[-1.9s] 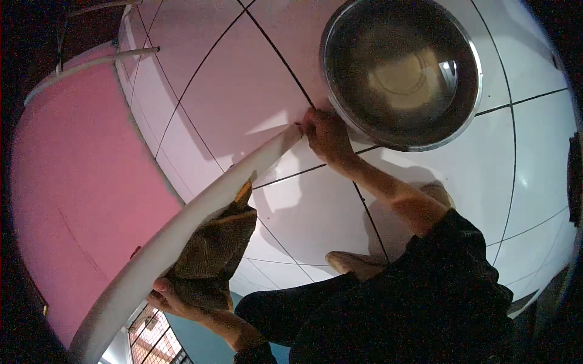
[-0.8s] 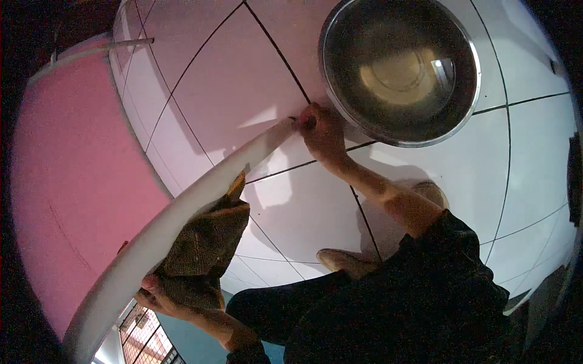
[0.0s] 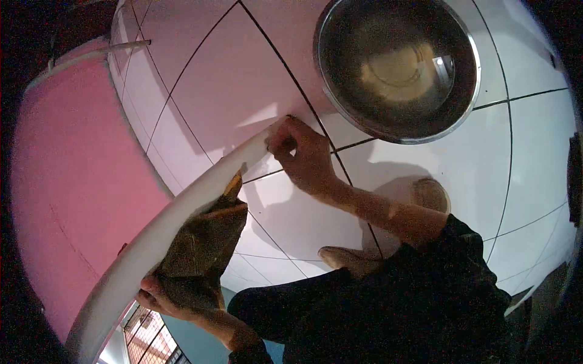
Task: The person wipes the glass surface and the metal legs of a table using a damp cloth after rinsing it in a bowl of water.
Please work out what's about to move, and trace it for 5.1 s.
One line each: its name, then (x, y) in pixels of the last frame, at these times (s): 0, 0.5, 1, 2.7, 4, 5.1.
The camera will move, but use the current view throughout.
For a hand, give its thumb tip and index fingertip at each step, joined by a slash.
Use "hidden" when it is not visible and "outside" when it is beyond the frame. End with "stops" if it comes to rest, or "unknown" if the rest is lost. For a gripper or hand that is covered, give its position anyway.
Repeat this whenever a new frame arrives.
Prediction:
brown cloth with yellow trim: (203, 248) (204, 246) (200, 251) (317, 178) (367, 169) (376, 171)
left hand: (132, 274)/(128, 266) (133, 271)/(123, 264) (135, 274)/(128, 258) (293, 205)/(271, 197) (395, 165)/(388, 143) (406, 179)/(399, 156)
right hand: (280, 135)/(285, 135) (287, 131)/(292, 127) (243, 166)/(249, 160) (367, 171)/(364, 166) (414, 66)/(405, 57) (423, 63)/(407, 51)

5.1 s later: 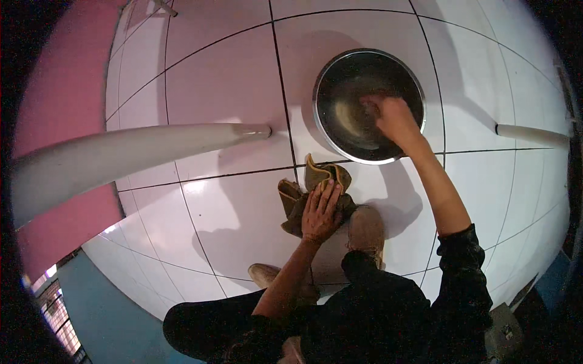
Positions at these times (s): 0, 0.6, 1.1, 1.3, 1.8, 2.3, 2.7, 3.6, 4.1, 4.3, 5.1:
brown cloth with yellow trim: (314, 194) (314, 194) (308, 212) (252, 252) (192, 222) (178, 171) (168, 175) (161, 178) (158, 175) (161, 175) (140, 173)
left hand: (340, 206)/(338, 183) (338, 205)/(339, 183) (309, 206)/(312, 187) (262, 233)/(267, 217) (193, 200)/(193, 191) (186, 152)/(195, 141) (164, 186)/(162, 116) (117, 158)/(116, 115) (106, 158)/(102, 114) (102, 163)/(100, 114) (71, 155)/(75, 113)
right hand: (375, 111)/(366, 101) (381, 104)/(373, 95) (375, 104)/(363, 89) (371, 105)/(360, 94) (373, 112)/(367, 99) (379, 117)/(377, 109) (360, 127)/(360, 122) (237, 141)/(235, 133) (224, 154)/(222, 143) (255, 144)/(253, 142) (250, 131)/(251, 128)

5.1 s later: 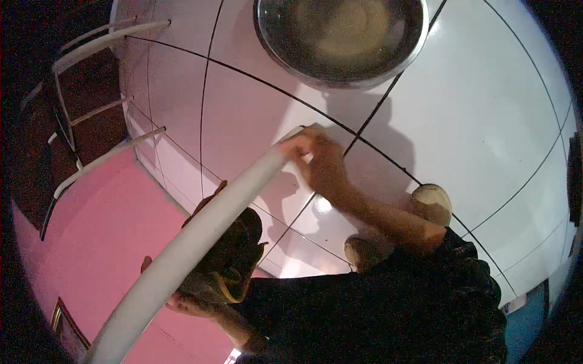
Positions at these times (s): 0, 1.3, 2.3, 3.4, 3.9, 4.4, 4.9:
brown cloth with yellow trim: (230, 255) (237, 249) stops
left hand: (159, 281)/(152, 252) (163, 273)/(151, 249) (167, 277)/(155, 248) (167, 272)/(155, 247) stops
right hand: (296, 147)/(295, 144) (320, 145)/(318, 148) (323, 128)/(322, 127) (316, 118)/(319, 116) (325, 129)/(328, 127) (317, 131)/(318, 130) (312, 151)/(317, 150)

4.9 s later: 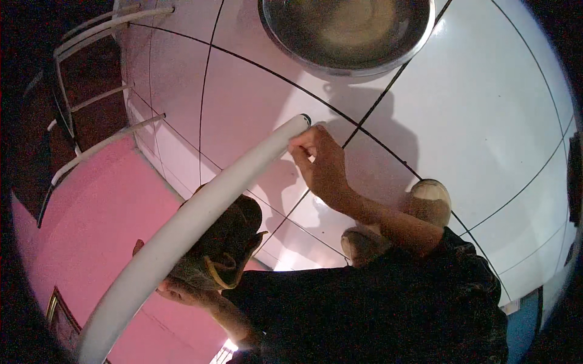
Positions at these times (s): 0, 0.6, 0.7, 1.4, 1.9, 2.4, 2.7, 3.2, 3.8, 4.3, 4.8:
brown cloth with yellow trim: (226, 244) (226, 245) (226, 243) (231, 243) (223, 247) (223, 248) (222, 245) (222, 249) (218, 254) (213, 248) (213, 249)
left hand: (154, 275)/(139, 246) (154, 280)/(141, 248) (156, 280)/(141, 248) (155, 274)/(141, 245) (151, 282)/(140, 247) (150, 278)/(142, 249) (151, 275)/(144, 243) (157, 270)/(147, 242) (167, 264)/(151, 241) (177, 257)/(152, 228) (199, 268)/(183, 227)
right hand: (299, 141)/(303, 140) (301, 132)/(303, 136) (304, 128)/(306, 131) (299, 139)/(299, 139) (256, 179)/(254, 172) (250, 184)/(248, 180) (258, 173)/(254, 167) (251, 210)/(237, 200) (310, 163)/(306, 160) (351, 137)/(343, 126) (375, 133)/(369, 129)

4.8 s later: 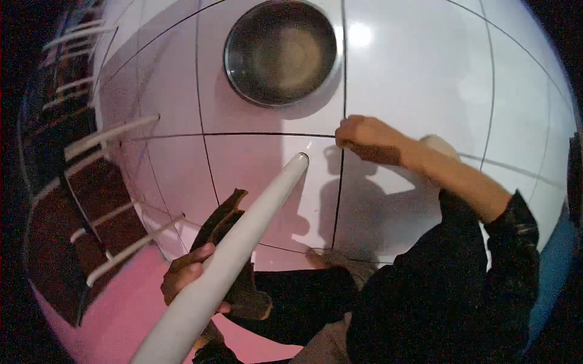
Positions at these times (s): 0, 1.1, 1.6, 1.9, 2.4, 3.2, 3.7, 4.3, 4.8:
right hand: (351, 138)/(344, 137) (314, 162)/(314, 158) (292, 175)/(293, 170) (302, 173)/(302, 170) (296, 174)/(296, 170) (304, 171)/(304, 167) (303, 174)/(305, 173) (284, 191)/(288, 187) (298, 179)/(301, 177)

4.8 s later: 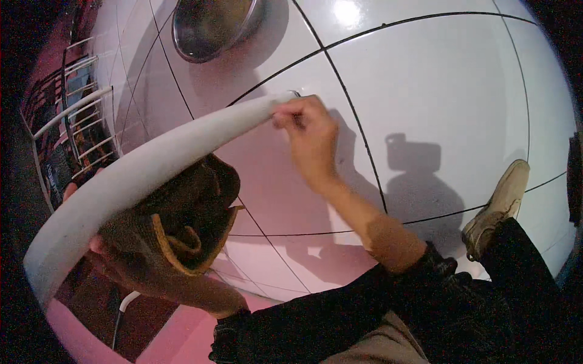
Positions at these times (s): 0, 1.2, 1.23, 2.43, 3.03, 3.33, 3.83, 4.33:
small scrubbing pad: hidden (278, 116) (283, 115) (278, 110) (241, 128) (239, 128) (235, 127) (230, 126)
right hand: (275, 114)/(278, 110) (287, 110)/(285, 108) (291, 110)/(290, 107) (287, 105)/(288, 102) (263, 120)/(262, 116) (236, 136)/(235, 132) (230, 129)/(224, 125) (230, 138)/(216, 131)

